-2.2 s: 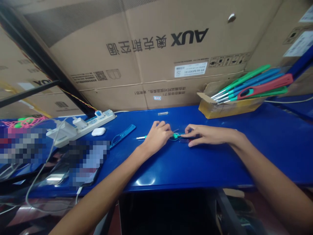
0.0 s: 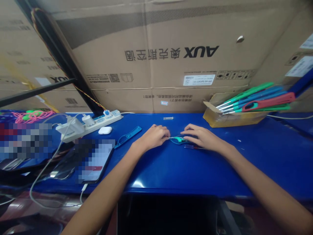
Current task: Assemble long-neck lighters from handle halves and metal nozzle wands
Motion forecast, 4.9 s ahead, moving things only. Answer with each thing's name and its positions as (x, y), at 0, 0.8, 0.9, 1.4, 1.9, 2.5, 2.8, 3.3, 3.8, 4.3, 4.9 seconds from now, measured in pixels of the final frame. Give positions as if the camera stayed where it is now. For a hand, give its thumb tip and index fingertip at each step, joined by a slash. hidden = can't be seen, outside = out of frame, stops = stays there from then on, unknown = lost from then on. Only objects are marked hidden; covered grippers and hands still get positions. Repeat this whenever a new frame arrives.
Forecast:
small clear fuel tank: (168, 118) (168, 118) (168, 118) (168, 118) (169, 119) (181, 126) (185, 126) (187, 126) (190, 127) (185, 122) (183, 125)
tiny white plastic part: hidden hidden hidden (243, 141) (237, 138) (192, 123) (189, 125) (190, 125) (191, 125) hidden hidden
left hand: (167, 137)/(168, 138) (152, 124)/(153, 120) (156, 124)/(157, 121) (173, 127)/(170, 124) (167, 122)/(169, 121) (183, 128)/(182, 126) (186, 128)/(189, 127) (187, 127)/(189, 127) (188, 128)/(190, 127) (183, 124)/(187, 125) (180, 125)/(182, 124)
right hand: (185, 138)/(179, 136) (203, 127)/(204, 131) (209, 129)/(215, 135) (240, 140)/(242, 142) (234, 140)/(241, 141) (190, 121)/(191, 126) (189, 123)/(189, 125) (191, 124)/(189, 125) (193, 125)/(191, 128) (191, 123)/(189, 116) (188, 129)/(185, 129)

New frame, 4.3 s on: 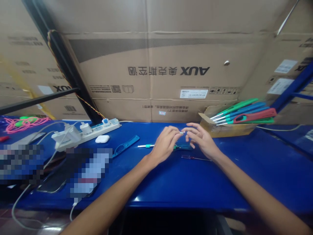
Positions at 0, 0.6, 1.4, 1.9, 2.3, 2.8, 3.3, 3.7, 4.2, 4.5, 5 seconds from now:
small clear fuel tank: (182, 133) (180, 135) (182, 144) stops
left hand: (181, 134)/(184, 135) (178, 135)/(179, 134) (177, 142)/(177, 145) (176, 142)/(177, 145) (176, 143)/(177, 146) (176, 143)/(178, 147) (176, 143)/(178, 147) (176, 143)/(178, 147) (178, 147)/(176, 146) (177, 156)/(174, 148) (178, 153)/(172, 144)
right hand: (188, 133)/(186, 126) (185, 139)/(182, 139) (184, 147)/(186, 147) (184, 147)/(185, 146) (184, 146)/(185, 146) (183, 147)/(185, 147) (182, 147)/(184, 147) (182, 147)/(183, 147) (183, 147)/(182, 146) (184, 148)/(183, 149) (184, 148)/(178, 145)

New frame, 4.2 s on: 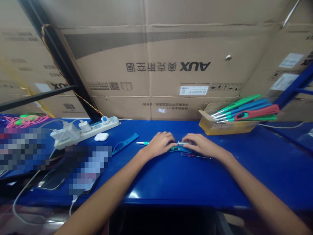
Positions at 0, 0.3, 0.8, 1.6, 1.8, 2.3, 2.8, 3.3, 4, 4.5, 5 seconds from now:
blue lighter body with metal wand and green trigger: (171, 148) (171, 145) (171, 143) (171, 141) (169, 140) (169, 140) (169, 140) (169, 140) (169, 141) (170, 142) (171, 138)
blue handle half cover: (125, 143) (125, 143) (125, 143) (125, 143) (125, 143) (138, 133) (179, 135) (176, 135) (176, 142) (176, 143) (176, 139)
left hand: (178, 145)/(175, 144) (177, 154)/(173, 146) (178, 151)/(172, 142) (173, 146)/(170, 138) (150, 137)/(149, 126) (138, 129)/(144, 126) (179, 137)/(187, 131) (164, 133)/(165, 131) (165, 139)/(165, 139) (166, 140)/(165, 141) (169, 140)/(169, 137)
right hand: (182, 145)/(181, 144) (183, 146)/(182, 147) (183, 146)/(177, 143) (183, 146)/(177, 143) (183, 145)/(177, 142) (182, 144)/(176, 130) (183, 135)/(180, 133) (186, 136)/(184, 130) (184, 144)/(183, 141) (185, 145)/(184, 141) (187, 141)/(186, 139)

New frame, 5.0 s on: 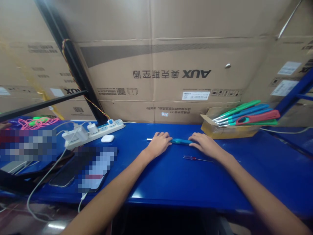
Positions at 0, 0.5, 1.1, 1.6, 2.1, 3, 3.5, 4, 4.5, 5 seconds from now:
blue lighter body with metal wand and green trigger: (174, 141) (175, 143) (175, 139) (179, 142) (183, 141) (178, 143) (179, 141) (174, 142) (172, 143) (169, 145)
blue handle half cover: (179, 141) (182, 143) (182, 139) (184, 142) (189, 142) (183, 143) (184, 142) (184, 143) (182, 145) (177, 142)
tiny screw: (240, 161) (240, 161) (240, 161) (240, 161) hidden hidden hidden hidden (240, 163) (206, 141)
left hand: (171, 143)/(172, 140) (172, 143)/(172, 141) (174, 140)/(173, 138) (179, 144)/(178, 142) (167, 140)/(166, 140) (176, 144)/(176, 144) (175, 142)/(178, 144) (172, 144)/(170, 144) (173, 147)/(173, 139) (172, 140)/(172, 141)
right hand: (189, 144)/(188, 142) (189, 144)/(191, 144) (187, 144)/(185, 141) (181, 145)/(184, 147) (184, 143)/(186, 145) (181, 145)/(183, 145) (184, 143)/(183, 144) (196, 141)/(198, 142) (241, 162)/(243, 158) (204, 143)/(208, 145)

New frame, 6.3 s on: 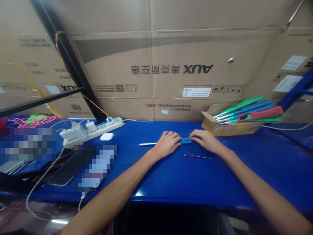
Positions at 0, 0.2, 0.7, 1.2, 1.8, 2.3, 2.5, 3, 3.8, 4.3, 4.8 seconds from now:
red-handled screwdriver: (197, 156) (197, 156) (194, 155) (200, 133) (197, 130) stops
right hand: (191, 138)/(190, 141) (190, 138)/(188, 141) (188, 158)/(185, 151) (201, 125)/(198, 120) (200, 125)/(200, 120) (199, 125)/(199, 121) (199, 125)/(199, 121) (199, 125)/(199, 121) (199, 126)/(195, 119) (197, 128)/(193, 120) (200, 126)/(194, 119)

